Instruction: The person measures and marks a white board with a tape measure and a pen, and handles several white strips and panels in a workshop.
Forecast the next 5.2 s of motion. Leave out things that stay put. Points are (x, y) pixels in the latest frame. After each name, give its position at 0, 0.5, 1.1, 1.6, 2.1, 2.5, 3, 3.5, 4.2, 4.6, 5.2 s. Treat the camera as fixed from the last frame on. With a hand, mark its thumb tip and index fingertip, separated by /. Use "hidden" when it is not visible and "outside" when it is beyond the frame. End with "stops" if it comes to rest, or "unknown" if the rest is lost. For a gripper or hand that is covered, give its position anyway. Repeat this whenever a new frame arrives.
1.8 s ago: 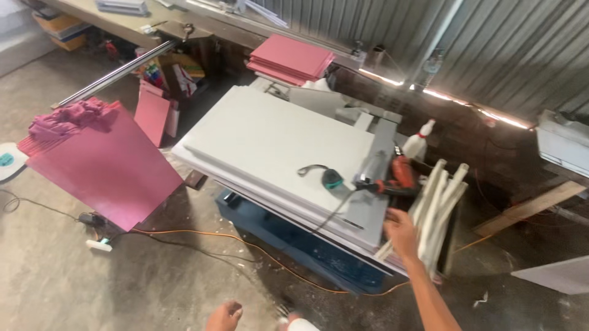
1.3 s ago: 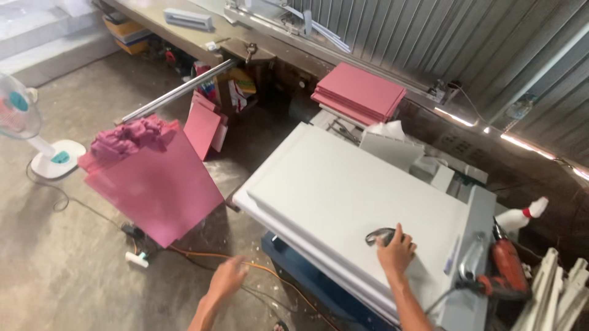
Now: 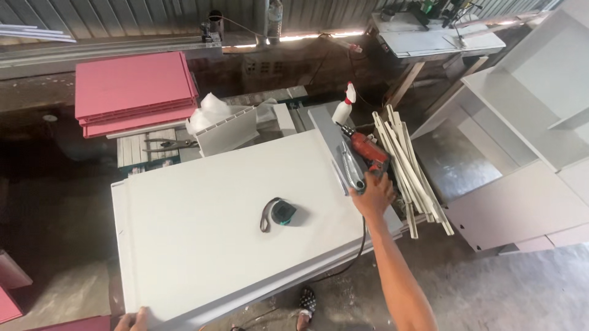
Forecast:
green and black tape measure: (283, 212) (283, 212) (276, 211) (275, 216) (275, 223) stops
grey straightedge with metal handle: (351, 168) (335, 172) (305, 166) (281, 181) (283, 185) (275, 190) (268, 191) (268, 190) (267, 194) (275, 194) (281, 170)
bundle of white strips: (410, 170) (410, 170) (410, 170) (410, 170) (410, 170) (410, 170) (410, 170) (410, 170) (408, 165) (406, 156) (424, 99)
right hand: (351, 189)/(366, 174) (330, 178)/(348, 153) (305, 180)/(307, 152) (287, 195)/(282, 170) (375, 156)/(402, 160) (366, 174)/(388, 163) (372, 180)/(401, 164) (397, 185)/(426, 170) (402, 175)/(418, 155) (400, 174)/(416, 158) (423, 140)/(410, 134)

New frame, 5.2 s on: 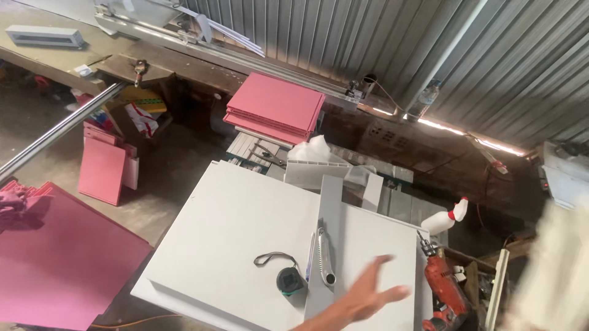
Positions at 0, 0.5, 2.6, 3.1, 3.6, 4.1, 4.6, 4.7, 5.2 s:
green and black tape measure: (291, 282) (291, 282) (291, 282) (291, 282) (291, 282) (291, 282) (291, 282) (291, 282) (298, 272)
grey straightedge with metal handle: (325, 250) (325, 250) (325, 250) (325, 250) (325, 250) (324, 248) (336, 262) (336, 263) (396, 328)
bundle of white strips: (557, 276) (271, 155) (270, 101) (279, 106) stops
white and blue pen: (309, 257) (309, 257) (309, 257) (309, 257) (309, 257) (309, 257) (309, 257) (309, 257) (297, 257)
left hand: (405, 289)/(388, 251) (284, 165)/(288, 159) (273, 118)/(281, 92) unknown
right hand: (526, 325)/(511, 303) (253, 190)/(262, 168) unknown

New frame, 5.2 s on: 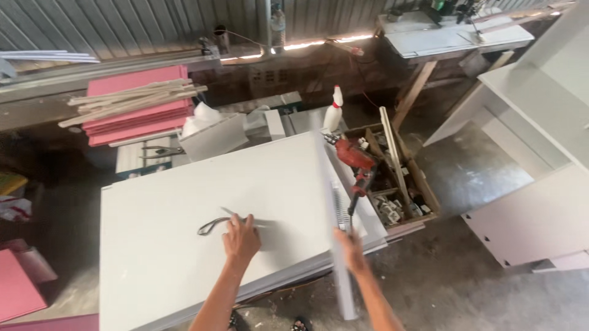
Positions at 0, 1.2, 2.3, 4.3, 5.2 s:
green and black tape measure: (242, 226) (266, 227) (374, 205) hidden (370, 207)
grey straightedge with metal handle: (338, 211) (394, 187) stops
white and blue pen: (234, 215) (254, 229) (427, 215) hidden hidden
large white board: (219, 225) (219, 225) (219, 225) (225, 215) (120, 249)
left hand: (256, 232)/(250, 220) (282, 228)/(283, 222) (380, 221)/(381, 216) (79, 314)/(87, 319) outside
right hand: (334, 227)/(335, 218) (383, 193)/(407, 179) (425, 206)/(430, 199) (276, 195)/(298, 188) (385, 177)/(351, 190)

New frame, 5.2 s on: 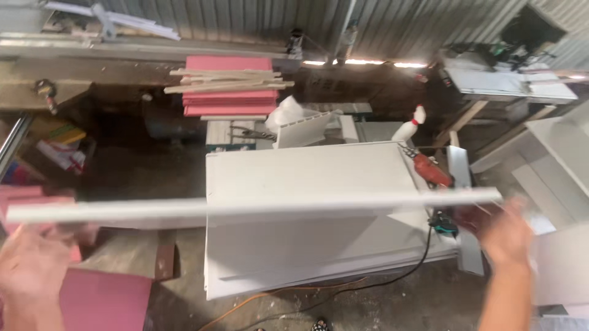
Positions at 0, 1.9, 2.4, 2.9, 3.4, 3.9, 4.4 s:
green and black tape measure: (444, 223) (444, 223) (444, 223) (446, 227) (437, 220) (428, 230) (386, 255)
large white board: (258, 213) (269, 209) (289, 205) (299, 206) stops
right hand: (514, 196)/(469, 202) (381, 231)/(400, 223) (400, 227)/(415, 222) (450, 236)/(459, 218) (437, 227)/(440, 210) (428, 233)/(422, 226) (394, 255)/(389, 246)

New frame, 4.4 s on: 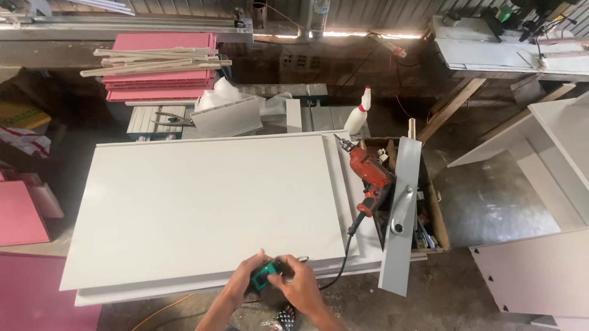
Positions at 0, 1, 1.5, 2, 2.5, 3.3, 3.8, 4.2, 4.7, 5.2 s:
green and black tape measure: (265, 275) (166, 257) (172, 240) (173, 229) (178, 196) (176, 159) stops
left hand: (267, 251)/(276, 267) (191, 240)/(174, 214) (191, 222)/(176, 209) (190, 219)/(180, 214) (194, 180)/(198, 182) (195, 148)/(192, 151) (194, 149)/(189, 143) (202, 150)/(188, 140) (196, 149)/(194, 152) (192, 148)/(189, 144)
right hand: (266, 278)/(273, 264) (334, 196)/(336, 201) (331, 194)/(336, 198) (298, 211)/(306, 198) (269, 228)/(271, 218) (270, 228)/(273, 219) stops

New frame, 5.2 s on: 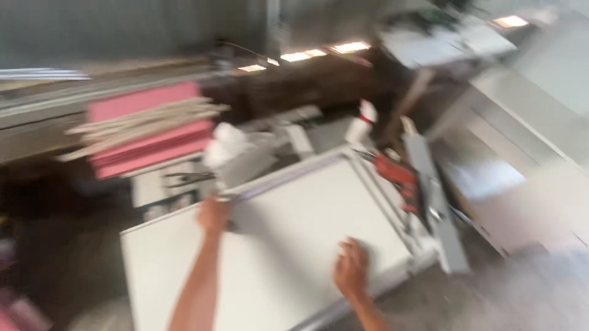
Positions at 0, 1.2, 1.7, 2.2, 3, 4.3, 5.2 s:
green and black tape measure: (225, 222) (221, 223) (222, 224) (221, 224) (253, 249) (234, 250) (303, 198)
white and blue pen: hidden hidden hidden (365, 230) (313, 249) (238, 225) hidden
left hand: (230, 203)/(222, 200) (229, 206)/(213, 200) (229, 207)/(215, 201) (227, 206)/(213, 200) (261, 224)/(262, 228) (123, 258)/(123, 262) (130, 256)/(121, 258)

